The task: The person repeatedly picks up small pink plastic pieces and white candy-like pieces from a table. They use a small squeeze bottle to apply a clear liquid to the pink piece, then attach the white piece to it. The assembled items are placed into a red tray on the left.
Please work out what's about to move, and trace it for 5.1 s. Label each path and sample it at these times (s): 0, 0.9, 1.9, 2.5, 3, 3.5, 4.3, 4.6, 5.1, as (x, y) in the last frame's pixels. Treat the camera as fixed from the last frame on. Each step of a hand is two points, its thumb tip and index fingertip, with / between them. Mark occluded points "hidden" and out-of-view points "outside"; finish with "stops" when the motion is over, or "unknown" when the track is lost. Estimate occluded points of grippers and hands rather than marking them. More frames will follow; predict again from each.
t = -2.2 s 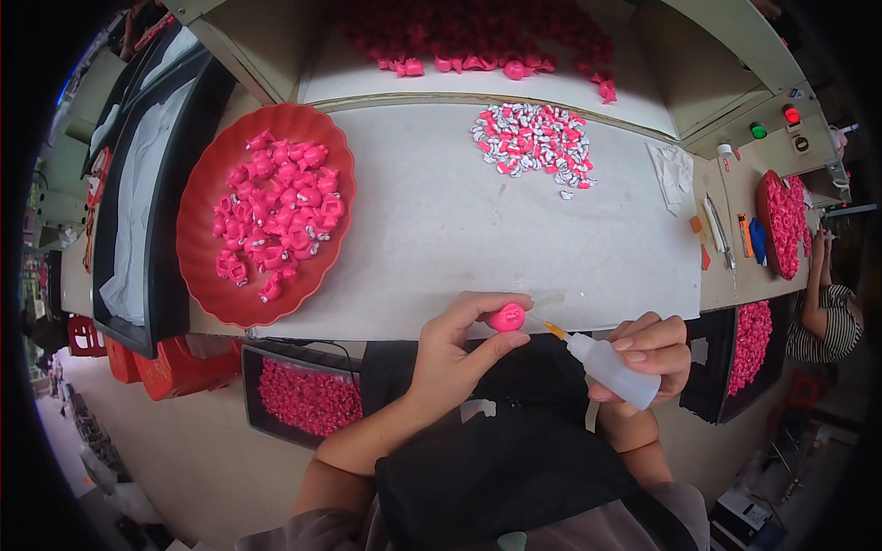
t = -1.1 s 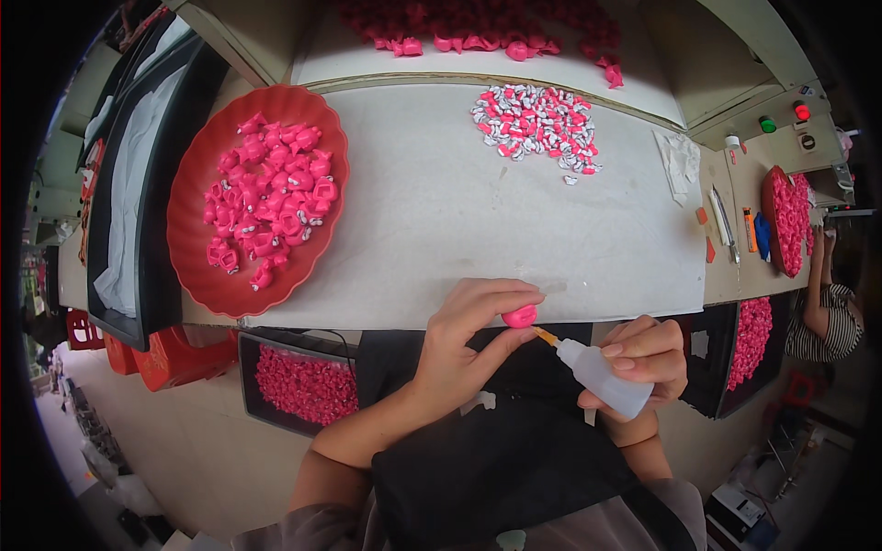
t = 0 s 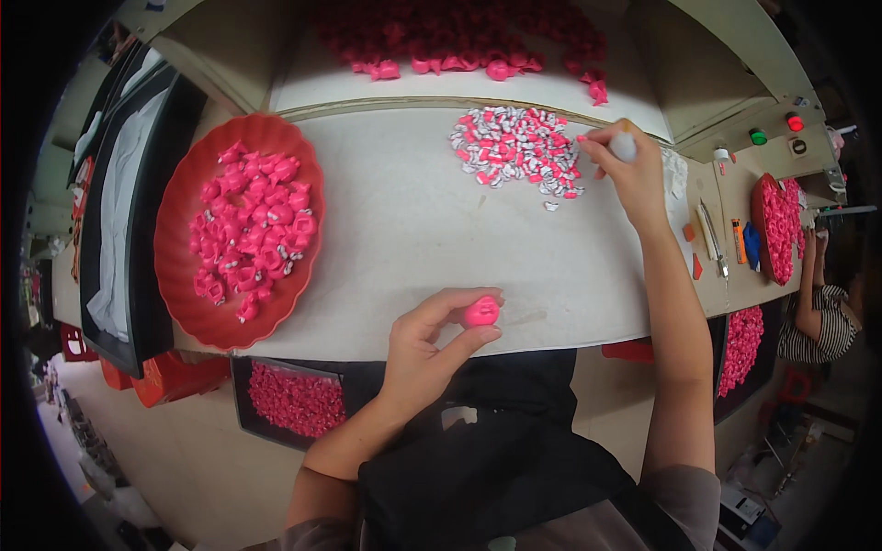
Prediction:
small translucent squeeze bottle: (623, 145) (553, 376) (551, 386) (516, 373) (531, 340) (585, 324) (614, 310) (596, 285) (594, 400)
pink plastic toy body: (481, 313) (502, 356) (505, 376) (466, 363) (444, 324) hidden hidden hidden hidden
pink plastic toy body: hidden hidden hidden hidden hidden hidden hidden (485, 182) (476, 335)
small white and pink piece: (582, 139) hidden hidden hidden (455, 326) hidden hidden hidden hidden
left hand: (493, 332)/(492, 297) (505, 368)/(517, 337) (507, 375)/(524, 370) (468, 366)/(487, 351) (450, 333)/(441, 310) (289, 269)/(291, 225) (534, 29)/(532, 7) (476, 185)/(478, 154) (482, 354)/(484, 318)
right hand: (585, 143)/(588, 136) (504, 371)/(499, 340) (507, 394)/(503, 364) (471, 377)/(459, 350) (480, 329)/(479, 305) (541, 316)/(550, 294) (594, 314)/(615, 283) (586, 306)/(591, 270) (549, 418)/(608, 385)

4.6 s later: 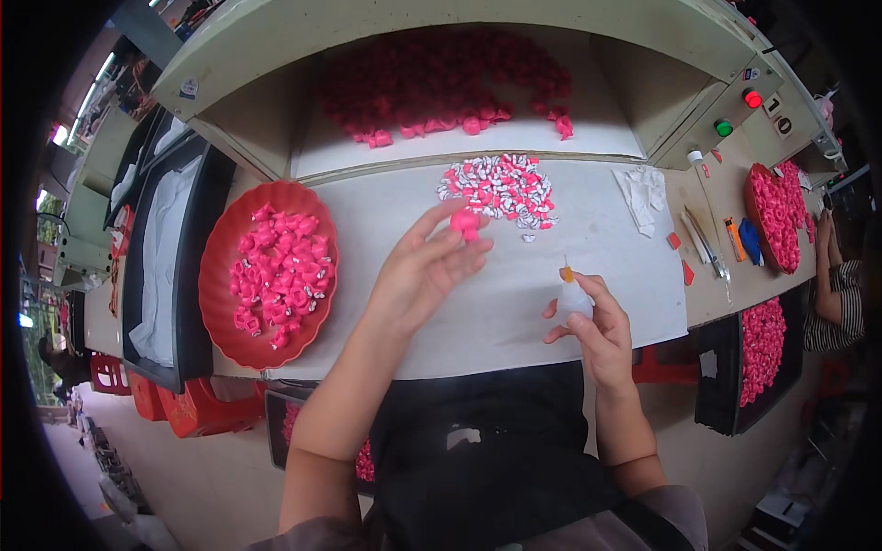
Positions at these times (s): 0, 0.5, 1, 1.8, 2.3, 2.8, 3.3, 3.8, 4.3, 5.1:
small translucent squeeze bottle: (573, 300) (562, 395) (542, 396) (543, 393) (592, 194) (571, 296) (533, 375) (533, 390) (540, 404) (504, 383)
pink plastic toy body: (466, 223) (467, 351) (467, 352) (470, 351) (456, 331) (474, 346) (475, 359) (491, 377) (500, 391) (470, 378)
small white and pink piece: hidden hidden hidden hidden hidden (521, 298) (484, 351) hidden hidden (474, 374)
left hand: (455, 226)/(460, 201) (474, 367)/(472, 336) (479, 368)/(474, 337) (480, 366)/(478, 336) (464, 346)/(463, 319) (482, 365)/(480, 336) (489, 373)/(486, 348) (492, 384)/(508, 364) (497, 396)/(517, 379) (460, 374)/(485, 367)
right hand: (565, 320)/(567, 288) (525, 415)/(572, 381) (506, 416)/(549, 387) (505, 424)/(547, 382) (573, 205)/(574, 192) (523, 304)/(521, 290) (487, 370)/(484, 348) (500, 388)/(482, 359) (507, 398)/(492, 374) (475, 390)/(458, 362)

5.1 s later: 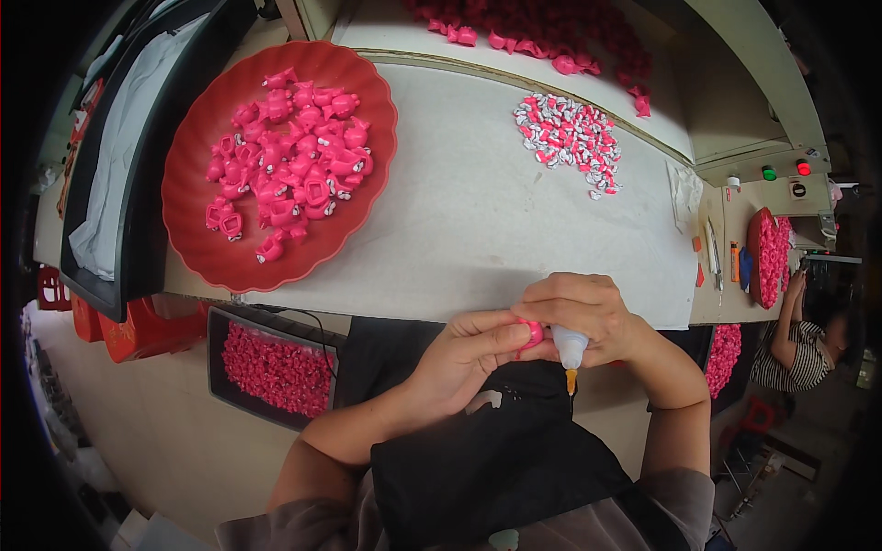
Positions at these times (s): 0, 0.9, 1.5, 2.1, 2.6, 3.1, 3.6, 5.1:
small translucent squeeze bottle: (569, 344) (631, 286) (680, 309) (627, 368) (620, 370) (617, 373) (663, 183) (603, 355)
pink plastic toy body: hidden hidden (552, 224) (527, 302) (532, 305) (534, 307) (508, 273) (547, 331)
left hand: (522, 328)/(547, 324) (559, 65)/(572, 39) (561, 232)/(555, 194) (537, 324)/(540, 285) (534, 320)/(546, 287) (535, 325)/(545, 291) (511, 291)/(517, 256) (550, 342)/(562, 322)
right hand: (527, 348)/(521, 313) (596, 283)/(635, 238) (672, 322)/(681, 295) (578, 386)/(639, 361) (577, 394)/(629, 360) (572, 401)/(626, 362) (642, 180)/(648, 169) (544, 349)/(556, 323)

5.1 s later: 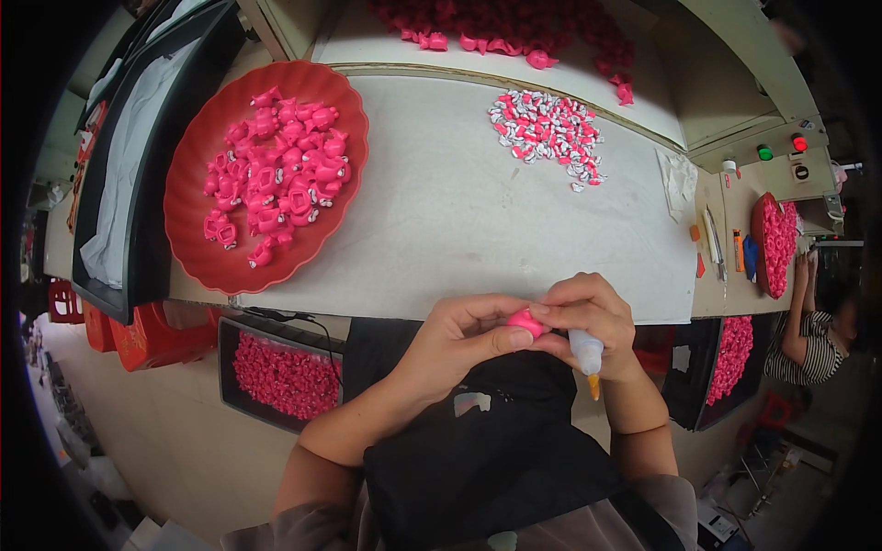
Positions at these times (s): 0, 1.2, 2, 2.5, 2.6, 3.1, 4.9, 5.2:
small translucent squeeze bottle: (586, 349) (578, 359) (559, 329) (582, 334) (580, 329) (563, 354) (738, 417) (629, 306)
pink plastic toy body: (525, 325) (538, 346) (515, 307) (517, 311) (518, 312) (525, 327) hidden hidden
pink plastic toy body: hidden hidden hidden hidden hidden hidden (526, 222) (512, 295)
left hand: (527, 336)/(542, 316) (527, 340)/(552, 332) (523, 325)/(525, 290) (522, 332)/(531, 301) (523, 332)/(535, 303) (521, 327)/(535, 320) (527, 227)/(537, 200) (512, 310)/(525, 276)
right hand: (525, 344)/(532, 316) (538, 363)/(536, 326) (510, 317)/(521, 289) (525, 332)/(539, 295) (525, 336)/(534, 291) (519, 343)/(525, 307) (730, 452)/(739, 401) (617, 323)/(633, 273)

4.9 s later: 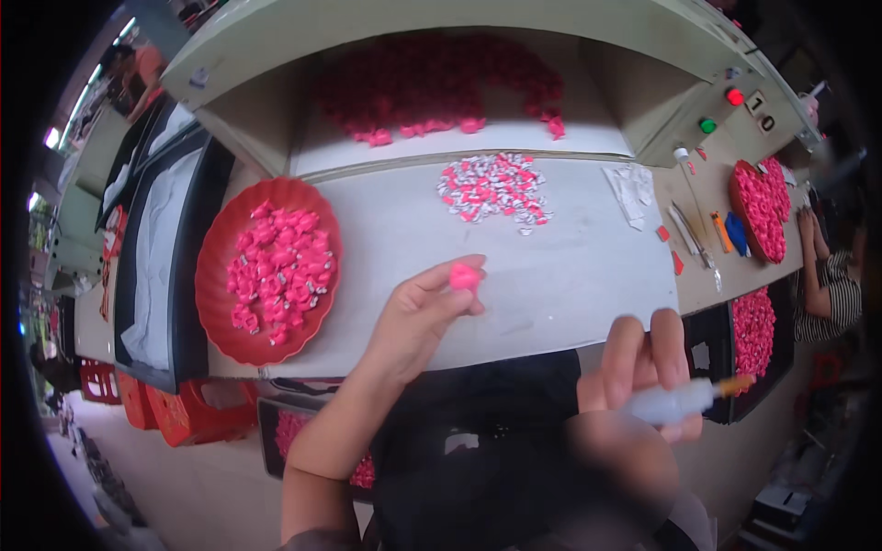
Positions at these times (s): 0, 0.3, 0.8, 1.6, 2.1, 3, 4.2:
small translucent squeeze bottle: (668, 402) (574, 325) (559, 377) (557, 384) (564, 364) (568, 175) (539, 363)
pink plastic toy body: (466, 278) (470, 339) (473, 347) (481, 350) (477, 351) (473, 325) (492, 349)
left hand: (463, 283)/(475, 257) (472, 350)/(479, 321) (479, 365)/(478, 332) (483, 366)/(485, 334) (477, 364)/(482, 334) (473, 339)/(482, 316) (494, 358)/(503, 337)
right hand: (670, 439)/(664, 387) (564, 343)/(576, 294) (523, 412)/(572, 366) (522, 419)/(568, 373) (537, 398)/(578, 348) (547, 190)/(549, 184) (503, 359)/(495, 334)

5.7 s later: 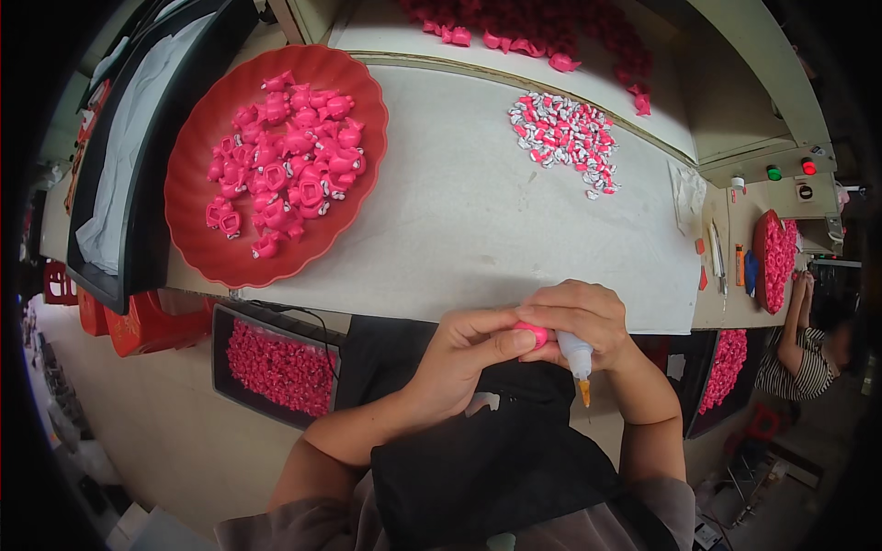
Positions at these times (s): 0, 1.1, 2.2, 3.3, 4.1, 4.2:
small translucent squeeze bottle: (575, 351) (558, 328) (653, 310) (619, 301) (646, 385) (637, 386)
pink plastic toy body: (531, 333) (511, 302) hidden hidden hidden hidden
pink plastic toy body: hidden hidden hidden (571, 286) (531, 309) (532, 313)
left hand: (525, 334)/(549, 324) (514, 326)/(518, 294) (557, 35)/(545, 25) (564, 286)/(572, 262) (536, 333)/(544, 290) (533, 336)/(546, 294)
right hand: (519, 352)/(523, 311) (510, 315)/(525, 281) (621, 293)/(639, 276) (616, 316)/(626, 277) (598, 407)/(662, 378) (585, 410)/(653, 384)

